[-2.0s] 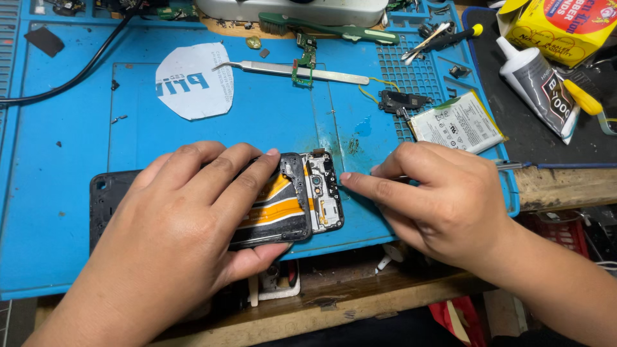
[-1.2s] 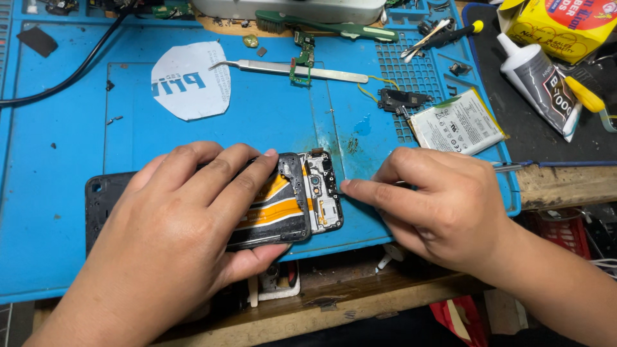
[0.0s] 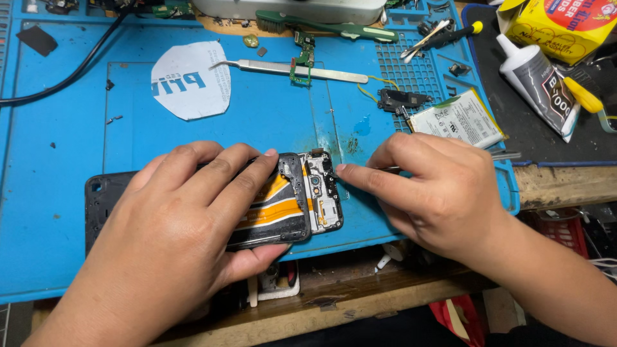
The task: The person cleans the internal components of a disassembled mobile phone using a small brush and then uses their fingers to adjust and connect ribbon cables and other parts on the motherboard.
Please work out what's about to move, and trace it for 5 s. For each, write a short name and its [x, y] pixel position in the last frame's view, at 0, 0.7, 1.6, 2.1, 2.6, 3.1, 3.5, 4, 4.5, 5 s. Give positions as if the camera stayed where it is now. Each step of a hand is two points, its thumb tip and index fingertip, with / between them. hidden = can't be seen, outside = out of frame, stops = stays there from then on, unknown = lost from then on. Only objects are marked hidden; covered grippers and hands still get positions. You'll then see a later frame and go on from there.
metal scalpel: [505, 156] [495, 154] [490, 160] [494, 161] [494, 159] [496, 178] [521, 178] [518, 178] [506, 186] [506, 187]
right hand: [376, 186]/[343, 171] [371, 172]/[342, 158] [366, 179]/[335, 165] [372, 175]/[344, 161] [374, 179]/[348, 162] [377, 196]/[349, 181] [379, 208]/[352, 184] [375, 203]/[346, 179] [373, 201]/[347, 181] [374, 195]/[347, 177]

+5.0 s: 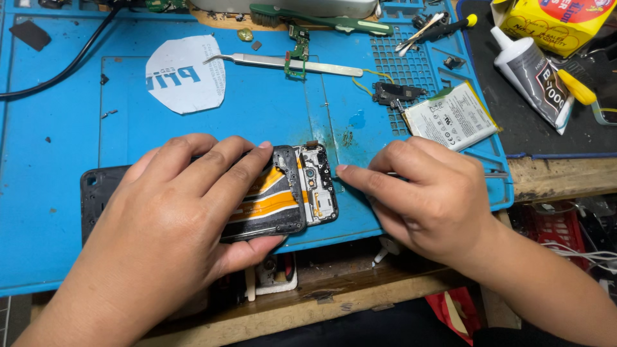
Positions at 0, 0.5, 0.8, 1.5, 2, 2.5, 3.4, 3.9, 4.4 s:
green toothbrush: [322, 20] [322, 20] [322, 20] [318, 23] [409, 93] [370, 201] [375, 204] [389, 195] [377, 189]
metal scalpel: [496, 174] hidden hidden hidden hidden [557, 148] stops
right hand: [368, 188]/[340, 169] [557, 108]/[537, 86] [521, 110]/[528, 90] [353, 39]/[353, 25] [461, 144]/[471, 111] [397, 247]/[366, 204] [403, 262]/[368, 210] [419, 233]/[382, 188] [402, 220]/[367, 189]

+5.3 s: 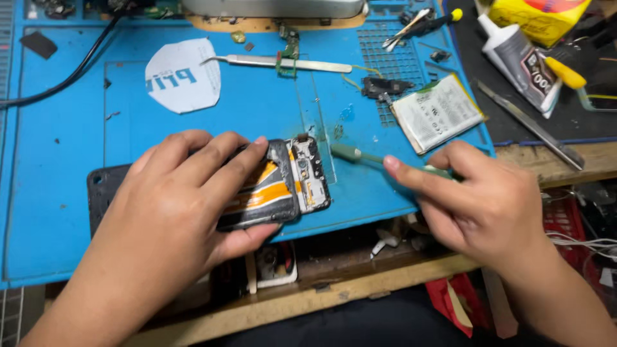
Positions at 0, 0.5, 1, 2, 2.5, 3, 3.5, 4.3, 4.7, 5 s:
green toothbrush: [393, 165] [364, 158] [352, 161] [363, 165] [374, 162] [367, 146] [364, 157] [362, 153] [361, 158] [365, 176]
right hand: [418, 204]/[386, 181] [390, 198]/[357, 168] [387, 189]/[349, 162] [403, 182]/[367, 157] [401, 190]/[368, 168] [399, 167]/[361, 146] [394, 177]/[354, 157] [405, 170]/[369, 145] [394, 171]/[357, 148] [397, 207]/[360, 181]

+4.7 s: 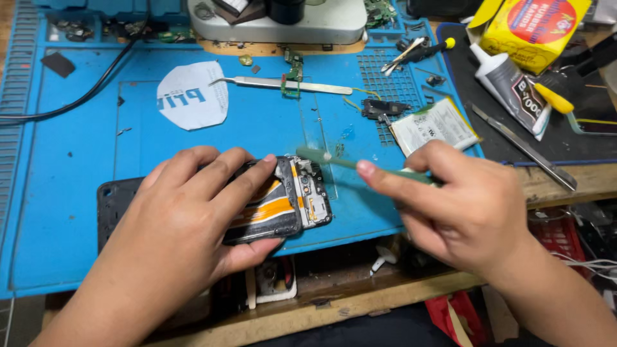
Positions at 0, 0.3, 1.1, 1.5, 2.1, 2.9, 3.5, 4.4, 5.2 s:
disassembled black phone with orange ribbon cables: [228, 205] [231, 202] [224, 209] [221, 225] [218, 225] [220, 221] stops
green toothbrush: [368, 168] [371, 185] [401, 199] [335, 187] [371, 230] [332, 183] [393, 182] [398, 207] [387, 195]
left hand: [274, 241]/[269, 158] [271, 240]/[269, 157] [275, 239]/[264, 157] [285, 239]/[253, 163] stops
right hand: [400, 181]/[365, 158] [402, 217]/[366, 190] [428, 261]/[404, 208] [365, 242]/[339, 194] [397, 278]/[358, 221] [366, 239]/[342, 194] [415, 230]/[389, 182] [421, 246]/[394, 203] [408, 236]/[382, 199]

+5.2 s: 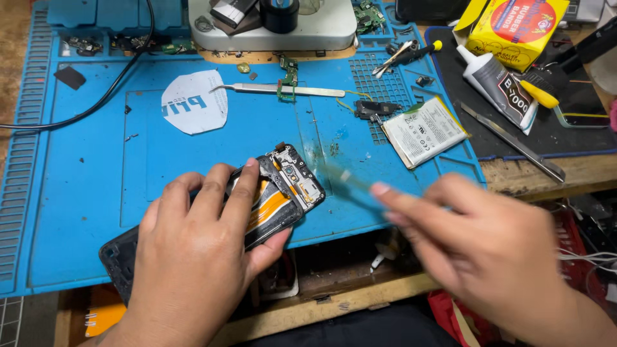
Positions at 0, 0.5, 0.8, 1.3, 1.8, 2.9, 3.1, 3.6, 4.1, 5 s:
green toothbrush: [378, 191] [394, 209] [355, 153] [357, 162] [384, 211] [440, 184] [393, 195] [369, 132] [343, 142] [386, 137]
left hand: [281, 234]/[251, 163] [284, 236]/[254, 165] [280, 237]/[251, 167] [280, 238]/[253, 167] [280, 236]/[251, 166] [266, 243]/[259, 163] stops
right hand: [399, 229]/[372, 194] [429, 253]/[391, 208] [374, 183]/[349, 149] [379, 195]/[347, 158] [431, 249]/[382, 210] [452, 179]/[448, 167] [424, 199]/[393, 177] [372, 136]/[372, 120] [362, 140]/[361, 135] [394, 149]/[406, 137]

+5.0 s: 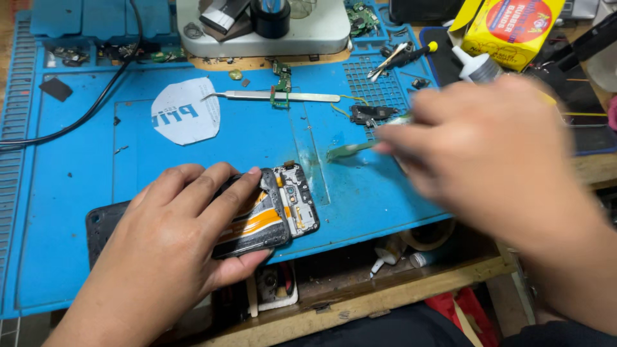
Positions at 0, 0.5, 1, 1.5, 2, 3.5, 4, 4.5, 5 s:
green toothbrush: [378, 141] [472, 63] [457, 74] [434, 90] stops
small green circuit board: [281, 85] [281, 85] [281, 85] [270, 88] [296, 148] [289, 202] [285, 202] [288, 202] [293, 203]
right hand: [389, 153]/[401, 141] [477, 80]/[479, 57] [407, 87]/[408, 64] [289, 121]/[291, 104] [355, 166]/[344, 152] [346, 250]/[317, 217] [338, 246]/[310, 217] [339, 243]/[312, 218] [339, 220]/[305, 203]

